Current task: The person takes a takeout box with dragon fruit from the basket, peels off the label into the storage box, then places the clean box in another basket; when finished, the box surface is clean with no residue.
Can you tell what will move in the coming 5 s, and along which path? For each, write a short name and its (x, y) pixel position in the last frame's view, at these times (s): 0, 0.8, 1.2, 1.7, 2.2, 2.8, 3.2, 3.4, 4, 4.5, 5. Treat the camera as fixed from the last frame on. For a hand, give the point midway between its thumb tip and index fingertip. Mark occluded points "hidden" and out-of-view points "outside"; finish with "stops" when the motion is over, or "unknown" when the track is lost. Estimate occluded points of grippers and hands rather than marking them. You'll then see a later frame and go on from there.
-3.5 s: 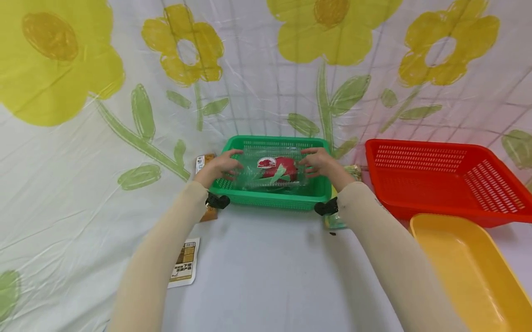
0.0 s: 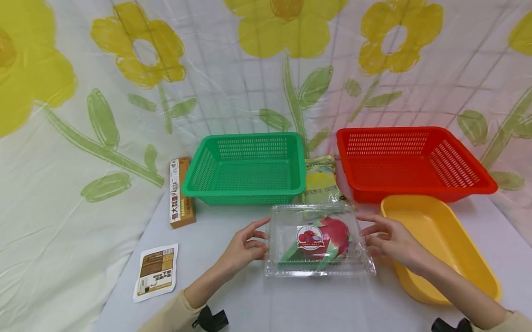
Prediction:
left hand: (266, 234) (263, 221) (285, 222) (290, 228) stops
right hand: (357, 228) (353, 219) (351, 219) (349, 216) (342, 207) (316, 221) (307, 226) stops

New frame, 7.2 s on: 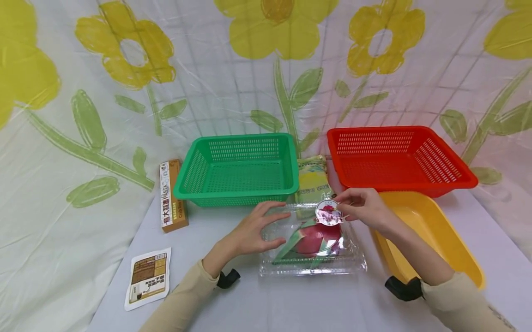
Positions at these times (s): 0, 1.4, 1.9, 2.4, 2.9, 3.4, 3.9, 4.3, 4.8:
round red and white label: (328, 213) (390, 204) (398, 210) (398, 215) (399, 217) stops
right hand: (333, 206) (395, 198) (402, 204) (401, 208) (401, 209) (403, 204) (397, 207) (381, 210) (356, 214)

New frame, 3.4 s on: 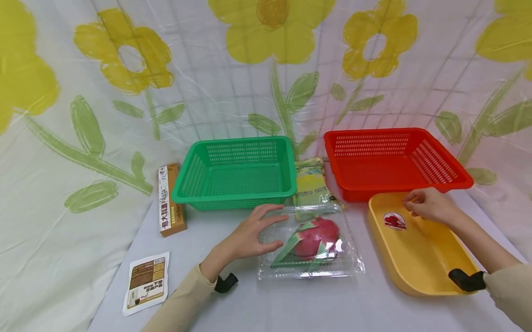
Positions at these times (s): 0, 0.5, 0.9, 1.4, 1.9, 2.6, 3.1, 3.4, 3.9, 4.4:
left hand: (282, 231) (282, 231) (282, 231) (277, 230) (268, 227) (261, 225) stops
right hand: (400, 205) (394, 208) (378, 211) (353, 215) (344, 223) stops

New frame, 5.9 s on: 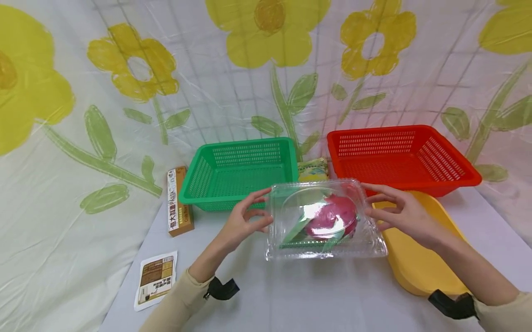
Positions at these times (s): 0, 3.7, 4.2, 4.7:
clear plastic box with dragon fruit: (322, 219) (394, 165) stops
left hand: (269, 204) (359, 156) unknown
right hand: (362, 199) (425, 149) (422, 155) (427, 146)

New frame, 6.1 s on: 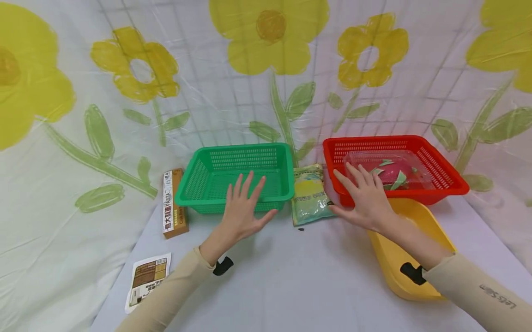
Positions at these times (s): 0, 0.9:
left hand: (266, 194) (276, 188)
right hand: (331, 191) (314, 188)

